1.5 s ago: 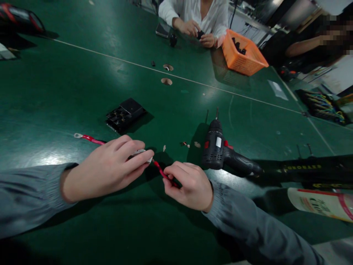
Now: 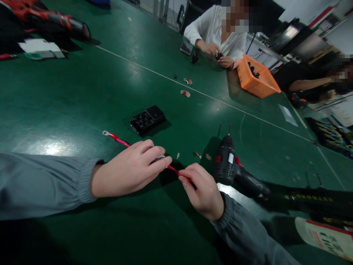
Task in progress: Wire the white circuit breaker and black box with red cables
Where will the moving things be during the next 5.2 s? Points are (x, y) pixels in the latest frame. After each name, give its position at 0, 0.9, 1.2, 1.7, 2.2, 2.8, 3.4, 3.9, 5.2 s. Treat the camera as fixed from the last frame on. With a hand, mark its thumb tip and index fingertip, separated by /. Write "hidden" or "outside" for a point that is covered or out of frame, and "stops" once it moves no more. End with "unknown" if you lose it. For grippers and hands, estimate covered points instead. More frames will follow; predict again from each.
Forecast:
red cable with ring terminal: (175, 171) (181, 178) (181, 177) (177, 173) (176, 171) (175, 172) (178, 172) (179, 172) (185, 175)
left hand: (160, 166)/(171, 159) (160, 166)/(170, 160) (160, 167)/(170, 159) (161, 167)/(170, 159) (161, 168)/(172, 162) (160, 168)/(171, 162) (160, 168)/(172, 162) (160, 168)/(172, 162) (160, 168)/(164, 153)
right hand: (183, 177)/(178, 176) (180, 181)/(181, 182) (182, 181)/(182, 183) (184, 176)/(180, 178) (182, 173)/(179, 175) (180, 176)/(182, 175) (180, 176)/(181, 171) (181, 177)/(181, 169) (228, 174)/(233, 166)

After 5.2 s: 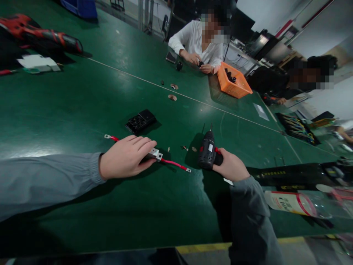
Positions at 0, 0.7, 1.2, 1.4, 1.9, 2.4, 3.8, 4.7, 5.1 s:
red cable with ring terminal: (113, 138) (113, 138) (113, 138) (113, 138) (113, 138) (113, 138) (113, 138) (120, 142) (109, 142)
black cordless drill: (210, 153) (343, 198) (253, 221) (241, 204) (241, 202) (239, 200) (261, 202) (222, 164) (222, 166)
left hand: (154, 158)/(156, 147) (154, 159)/(153, 152) (155, 159)/(154, 151) (155, 159)/(154, 151) (155, 159)/(154, 151) (154, 159)/(154, 151) (154, 159)/(153, 152) (169, 163)/(164, 160) (158, 161)/(156, 160)
right hand: (210, 162)/(214, 155) (338, 219)/(293, 200) (238, 262)/(212, 238) (224, 231)/(208, 220) (224, 223)/(208, 217) (223, 223)/(209, 212) (249, 224)/(221, 205) (219, 171)/(227, 168) (218, 174)/(224, 169)

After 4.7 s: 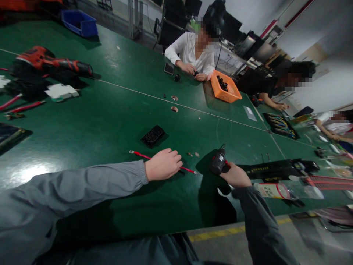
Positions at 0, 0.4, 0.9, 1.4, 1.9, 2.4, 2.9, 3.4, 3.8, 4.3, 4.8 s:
red cable with ring terminal: (189, 170) (183, 170) (172, 171) (166, 171) (161, 172) (160, 170) (158, 171) stops
red cable with ring terminal: (140, 155) (132, 156) (115, 161) (106, 165) (96, 168) (92, 166) (90, 168) stops
black box: (153, 136) (153, 136) (153, 136) (153, 136) (167, 148) (177, 150) (181, 146) (181, 153) (182, 161) (182, 168) (176, 171)
left hand: (181, 169)/(177, 166) (173, 168)/(170, 167) (159, 173)/(159, 171) (153, 174)/(152, 172) (146, 175)/(144, 175) (144, 174)/(141, 175) (142, 174)/(139, 174) (143, 174)/(141, 172) stops
right hand: (218, 170)/(224, 167) (217, 173)/(222, 168) (213, 154)/(215, 151) (166, 146)/(160, 131) (173, 156)/(174, 150) (184, 145)/(183, 147) (187, 146)/(187, 146) (189, 151)/(186, 150) (186, 160)/(184, 157) (188, 165)/(183, 162) (184, 166)/(180, 162)

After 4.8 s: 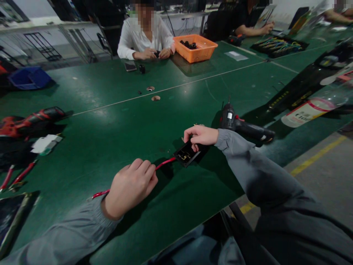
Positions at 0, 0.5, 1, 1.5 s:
red cable with ring terminal: (166, 162) (163, 156) (159, 151) (159, 151)
red cable with ring terminal: (99, 194) (98, 185) (98, 184) (101, 174)
left hand: (155, 171)/(152, 172) (153, 164)/(152, 160) (146, 159)/(152, 156) (152, 161)/(149, 158)
right hand: (193, 143)/(187, 142) (184, 144)/(186, 141) (182, 145)/(186, 142) (181, 145)/(186, 143)

